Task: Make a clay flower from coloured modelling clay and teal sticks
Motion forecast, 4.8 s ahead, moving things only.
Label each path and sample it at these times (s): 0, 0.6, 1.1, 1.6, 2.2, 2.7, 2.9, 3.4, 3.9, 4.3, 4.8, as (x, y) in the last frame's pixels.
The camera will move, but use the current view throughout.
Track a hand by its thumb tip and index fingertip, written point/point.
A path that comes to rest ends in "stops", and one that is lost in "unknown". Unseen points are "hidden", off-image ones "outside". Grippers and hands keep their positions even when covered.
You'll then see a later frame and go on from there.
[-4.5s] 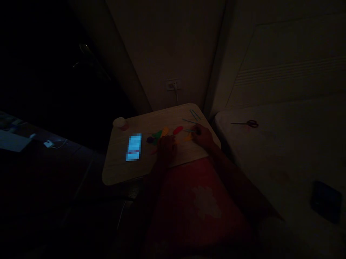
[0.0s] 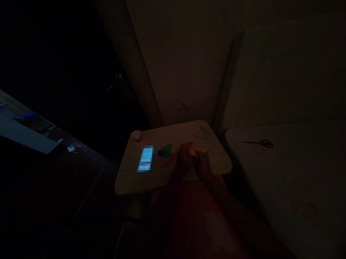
light blue clay strip: (206, 153) (210, 155) (199, 152) (200, 153) (201, 154) (204, 147) (205, 145) (203, 147) (204, 147) (206, 146) (207, 144)
yellow clay lump: (192, 152) (185, 149) (179, 146) stops
small yellow clay piece: hidden (195, 154) (191, 152) (189, 152) (190, 154) (186, 155) (184, 153) (184, 153) (179, 152) (184, 155) (182, 152)
left hand: (189, 149)/(191, 148) (178, 146)/(180, 137) (188, 149)/(192, 149) (187, 152)/(187, 152) (193, 155)/(193, 155) (190, 154)/(188, 153) (186, 152)/(186, 154) (187, 152)/(184, 153) (181, 149)/(183, 147) (189, 155)/(186, 156) (184, 151)/(186, 146)

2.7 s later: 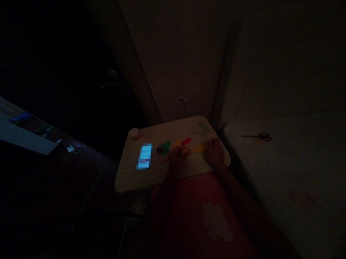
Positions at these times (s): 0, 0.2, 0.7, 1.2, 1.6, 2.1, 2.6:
small yellow clay piece: (185, 151) (183, 150) (183, 149) (178, 148) (183, 152) stops
left hand: (188, 151)/(186, 150) (185, 149)/(185, 150) (186, 149)/(183, 149) (180, 146)/(181, 144) (188, 151)/(185, 152) (182, 148)/(185, 143) (185, 149)/(183, 151)
right hand: (209, 141)/(208, 143) (209, 143)/(207, 141) (207, 145)/(206, 142) (209, 146)/(206, 143) (211, 148)/(208, 143) (210, 147)/(209, 141) (210, 145)/(209, 140)

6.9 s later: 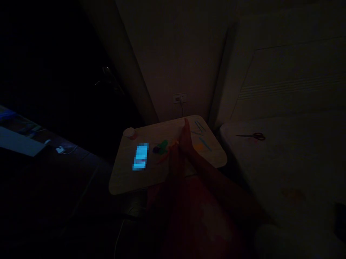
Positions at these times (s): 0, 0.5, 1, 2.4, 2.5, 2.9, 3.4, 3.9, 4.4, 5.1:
small yellow clay piece: (176, 145) (179, 148) (182, 151) hidden hidden (179, 154) (182, 150) (183, 155) (185, 159) (186, 158)
left hand: (171, 142)/(182, 136) (178, 144)/(184, 141) (181, 146)/(187, 151) (165, 142)/(172, 155) (167, 142)/(174, 154) (175, 144)/(177, 151) (183, 147)/(184, 150) (180, 146)/(182, 149) (181, 162)/(183, 160) (181, 162)/(184, 159)
right hand: (186, 126)/(186, 117) (192, 140)/(187, 143) (181, 157)/(180, 160) (189, 152)/(188, 158) (190, 152)/(188, 155) (181, 159)/(183, 162) (183, 158)/(179, 152) (183, 158)/(184, 165) (188, 161)/(185, 157) (211, 145)/(211, 147)

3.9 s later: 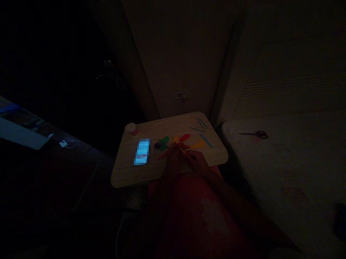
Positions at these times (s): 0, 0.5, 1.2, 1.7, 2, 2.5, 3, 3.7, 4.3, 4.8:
light blue clay strip: (207, 140) (207, 140) (205, 140) (205, 138) (187, 150) (182, 152) (183, 153) (181, 149) (180, 150) (184, 152)
small yellow clay piece: (183, 152) (186, 155) (187, 154) (187, 154) (187, 154) (187, 154) (187, 154) (188, 168) (184, 154) (184, 155)
left hand: (181, 143)/(183, 145) (181, 158)/(184, 157) (181, 158)/(184, 156) (180, 157)/(183, 155) (179, 157)/(182, 154) (177, 155)/(178, 154) (172, 153)/(174, 153) (169, 151)/(171, 151) (170, 150)/(171, 151) (175, 154)/(176, 153)
right hand: (184, 155)/(184, 161) (188, 157)/(186, 153) (212, 143)/(212, 144) (211, 142)/(211, 144) (195, 148)/(194, 150) (188, 151)/(188, 152) (191, 149)/(191, 149) (187, 170)/(187, 168) (187, 157)/(187, 154) (194, 148)/(194, 151)

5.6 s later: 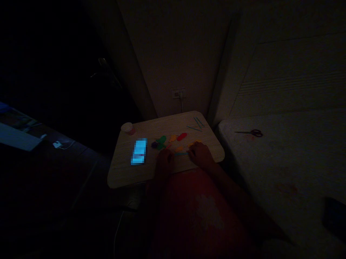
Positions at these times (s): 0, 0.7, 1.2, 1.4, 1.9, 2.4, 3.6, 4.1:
left hand: (172, 155)/(173, 156) (177, 157)/(182, 157) (177, 157)/(182, 158) (177, 156)/(181, 158) (176, 157)/(177, 149) (175, 154)/(173, 145) (173, 153)/(175, 152) (173, 155)/(176, 153)
right hand: (188, 151)/(191, 152) (189, 151)/(191, 152) (188, 151)/(191, 153) (189, 151)/(191, 152) (192, 147)/(192, 151) (194, 145)/(194, 151) (189, 149)/(187, 149) (184, 154)/(182, 152)

